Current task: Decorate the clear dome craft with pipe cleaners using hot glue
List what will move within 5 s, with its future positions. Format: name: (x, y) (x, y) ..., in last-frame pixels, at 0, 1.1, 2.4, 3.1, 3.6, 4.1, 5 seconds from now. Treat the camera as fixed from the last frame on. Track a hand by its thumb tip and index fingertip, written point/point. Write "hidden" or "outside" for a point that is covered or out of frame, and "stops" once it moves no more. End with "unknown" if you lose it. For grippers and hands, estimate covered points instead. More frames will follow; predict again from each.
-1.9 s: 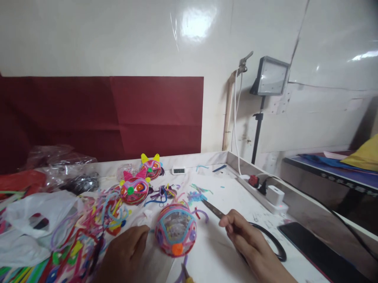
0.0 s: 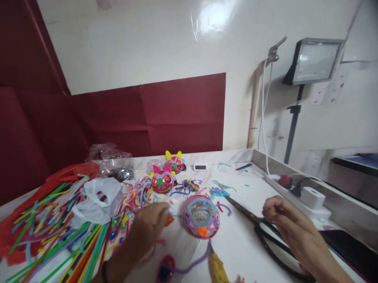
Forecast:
left hand: (164, 209)/(169, 210) (134, 193)/(131, 186) (120, 180)/(122, 179) unknown
right hand: (265, 210)/(267, 210) (256, 211)/(257, 210) (250, 216)/(251, 214) (248, 215)/(251, 216) (247, 217)/(248, 218) stops

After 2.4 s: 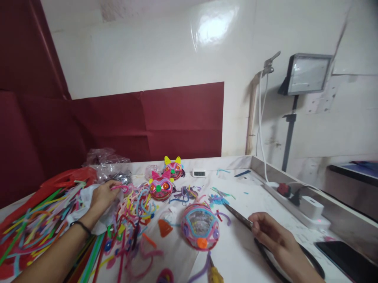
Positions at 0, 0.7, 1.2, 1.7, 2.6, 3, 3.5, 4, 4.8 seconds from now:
pink-eared pipe cleaner tiger head: (161, 187) (161, 187) (161, 187) (163, 188) (162, 192) (161, 193) (161, 195) stops
right hand: (250, 226)/(251, 225) (248, 226)/(251, 226) (247, 228)/(248, 228) (249, 228)/(249, 228) (248, 226)/(246, 228) (248, 228)/(247, 228) (248, 232)/(247, 232) (247, 231)/(246, 232) (244, 233)/(246, 233)

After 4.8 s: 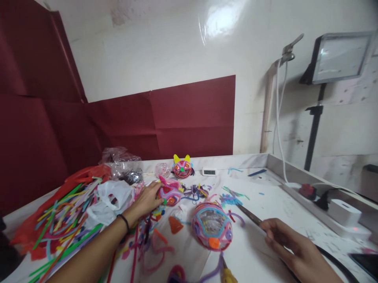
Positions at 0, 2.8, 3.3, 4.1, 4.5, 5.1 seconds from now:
left hand: (161, 200)/(166, 188) (176, 201)/(166, 186) (175, 203)/(167, 188) (170, 199)/(162, 187) (140, 189)/(148, 183) (151, 230)/(155, 206)

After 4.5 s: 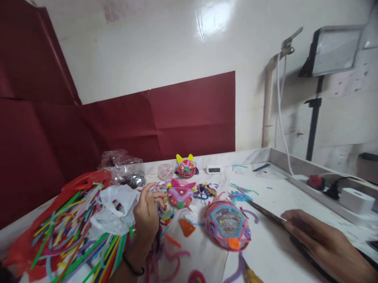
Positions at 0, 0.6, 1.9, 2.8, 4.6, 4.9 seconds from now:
left hand: (149, 192)/(156, 185) (167, 236)/(168, 209) (162, 213)/(167, 201) (159, 218)/(161, 203) (156, 208)/(161, 202) (121, 191)/(124, 188)
right hand: (286, 226)/(285, 222) (285, 226)/(281, 224) (285, 227)/(280, 226) (283, 233)/(280, 234) (285, 230)/(281, 230) (283, 232)/(277, 227)

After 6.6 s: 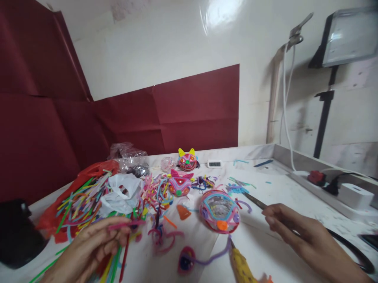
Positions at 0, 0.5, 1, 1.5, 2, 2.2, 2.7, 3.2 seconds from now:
short pink pipe cleaner: (127, 225) (125, 202) (188, 243) (213, 245) (202, 213) (199, 215) (186, 204) (179, 178)
left hand: (121, 228)/(126, 224) (129, 206)/(129, 210) (182, 251)/(182, 269) (195, 249)/(195, 273) (186, 218)/(184, 234) (187, 220)/(186, 235) (176, 204)/(180, 213) (171, 181)/(174, 186)
right hand: (266, 217)/(267, 224) (267, 231)/(265, 232) (236, 272)/(215, 253) (252, 253)/(234, 245) (224, 220)/(220, 227) (217, 218)/(214, 226) (200, 205)/(198, 210) (193, 181)/(193, 184)

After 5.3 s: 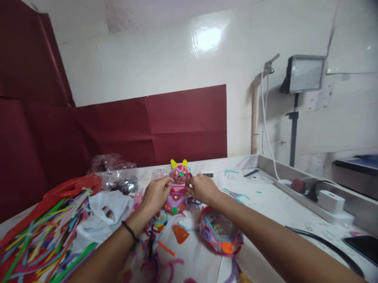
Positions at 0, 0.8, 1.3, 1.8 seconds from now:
left hand: (169, 187)/(175, 183) (171, 189)/(178, 183) (173, 190)/(177, 172) (169, 191)/(169, 169)
right hand: (187, 190)/(189, 186) (193, 189)/(192, 191) (190, 179)/(190, 185) unknown

